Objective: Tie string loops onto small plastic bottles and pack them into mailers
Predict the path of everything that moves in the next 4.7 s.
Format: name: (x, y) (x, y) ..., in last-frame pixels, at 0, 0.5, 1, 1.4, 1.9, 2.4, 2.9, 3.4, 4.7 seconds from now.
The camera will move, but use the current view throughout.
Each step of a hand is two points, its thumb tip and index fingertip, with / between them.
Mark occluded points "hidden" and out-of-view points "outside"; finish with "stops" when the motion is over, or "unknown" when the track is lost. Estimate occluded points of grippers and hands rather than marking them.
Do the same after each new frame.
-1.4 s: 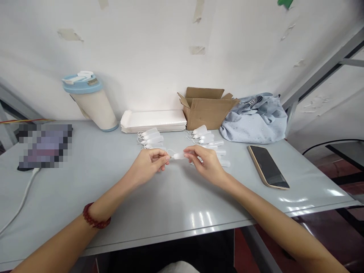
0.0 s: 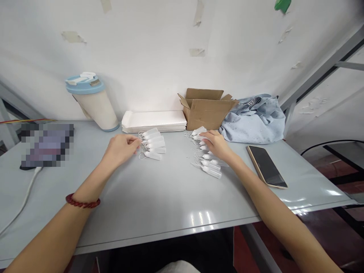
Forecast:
small plastic bottle with string loop: (200, 131) (193, 139) (184, 145) (184, 147) (183, 148) (183, 151) (182, 153) (183, 149) (159, 143)
left hand: (142, 141)/(141, 147) (163, 147)/(163, 149) (169, 150)/(169, 157) (171, 151)/(168, 160) (170, 151)/(167, 160) (171, 154)/(169, 162) (170, 155)/(169, 163) (168, 148)/(168, 157) (147, 143)/(145, 149)
right hand: (205, 138)/(198, 136) (199, 137)/(195, 136) (193, 145)/(189, 141) (192, 147)/(187, 143) (191, 148)/(187, 144) (190, 150)/(186, 149) (190, 152)/(185, 151) (191, 149)/(186, 147) (203, 134)/(201, 132)

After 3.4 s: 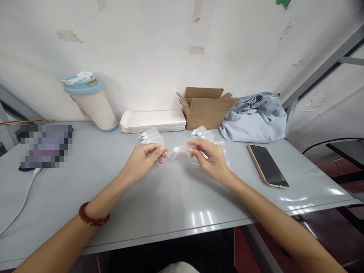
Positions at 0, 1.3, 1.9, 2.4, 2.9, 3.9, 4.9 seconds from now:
small plastic bottle with string loop: (182, 149) (158, 143) (156, 151) (158, 155) (158, 155) hidden hidden
small plastic bottle with string loop: hidden (198, 133) (198, 133) (196, 134) (198, 135) (183, 145) (183, 146)
left hand: (168, 148)/(168, 157) (146, 144)/(144, 150) (146, 147)/(142, 153) (145, 143)/(143, 148) (152, 143)/(151, 148) (169, 153)/(169, 157) (169, 150)/(168, 154)
right hand: (191, 149)/(186, 147) (203, 134)/(201, 132) (203, 136)/(197, 131) (209, 139)/(195, 130) (205, 136)/(197, 132) (194, 140)/(189, 140) (192, 142)/(188, 144)

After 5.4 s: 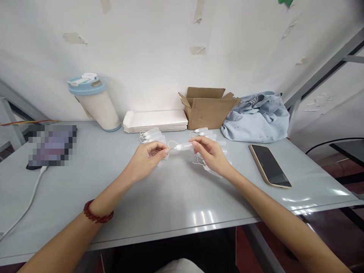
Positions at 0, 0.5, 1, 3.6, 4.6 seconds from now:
small plastic bottle with string loop: (184, 146) (185, 149) (184, 152) (159, 150) hidden
small plastic bottle with string loop: (213, 171) (213, 171) (213, 171) (213, 171) (193, 159)
right hand: (193, 142)/(189, 144) (193, 144)/(190, 147) (192, 146)/(189, 150) (204, 161)/(211, 166) (190, 160)/(189, 158)

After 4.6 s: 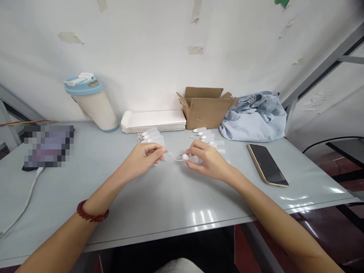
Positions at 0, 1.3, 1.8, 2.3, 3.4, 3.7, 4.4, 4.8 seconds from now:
small plastic bottle with string loop: (191, 159) (187, 159) (187, 159) (187, 159) (183, 163) stops
left hand: (167, 149)/(165, 157) (172, 157)/(173, 158) (172, 157)/(172, 160) (172, 158)/(171, 161) (173, 161)/(174, 165) (173, 162)/(175, 165) (173, 164)/(174, 168) (175, 164)/(175, 169)
right hand: (188, 160)/(187, 158) (184, 163)/(180, 159) (184, 163)/(180, 160) (184, 164)/(181, 161) (181, 167)/(178, 165) (181, 168)/(178, 165) stops

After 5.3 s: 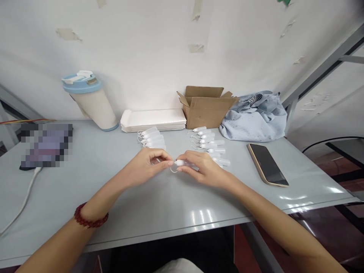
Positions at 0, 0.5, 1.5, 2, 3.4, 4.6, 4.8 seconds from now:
small plastic bottle with string loop: (183, 163) (159, 154) (160, 162) stops
small plastic bottle with string loop: hidden (207, 163) (205, 162) (199, 156) (186, 162) (186, 166) (185, 168)
left hand: (174, 161)/(173, 166) (148, 149)/(145, 155) (151, 144)/(151, 148) (162, 149)/(163, 154) (174, 160)/(177, 166) (175, 167)/(176, 175) (176, 169)/(176, 177)
right hand: (179, 169)/(177, 164) (196, 147)/(199, 153) (207, 164)/(207, 165) (200, 158)/(194, 155) (186, 164)/(178, 160) (185, 168)/(177, 161) (185, 171)/(176, 164)

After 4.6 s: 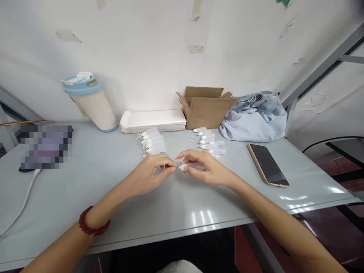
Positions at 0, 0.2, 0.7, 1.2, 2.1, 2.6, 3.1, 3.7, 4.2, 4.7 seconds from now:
small plastic bottle with string loop: (186, 167) (186, 169) (185, 171) (186, 168) (187, 163) (185, 165) (158, 152) (157, 154) hidden hidden
small plastic bottle with string loop: hidden hidden hidden hidden hidden hidden hidden (207, 160) (197, 161) (188, 165)
left hand: (175, 168)/(176, 176) (176, 170)/(177, 178) (176, 172)/(176, 179) (176, 166)/(174, 176) (174, 161)/(176, 167) (172, 165)/(172, 170) (147, 150)/(145, 156) (141, 146)/(143, 148) (166, 153)/(168, 152) (174, 162)/(172, 171)
right hand: (186, 169)/(177, 162) (185, 171)/(176, 165) (184, 173)/(177, 167) (184, 170)/(180, 163) (185, 164)/(186, 158) (183, 165)/(181, 159) (196, 151)/(194, 151) (206, 163)/(206, 161) (193, 163)/(193, 163) (184, 169)/(186, 169)

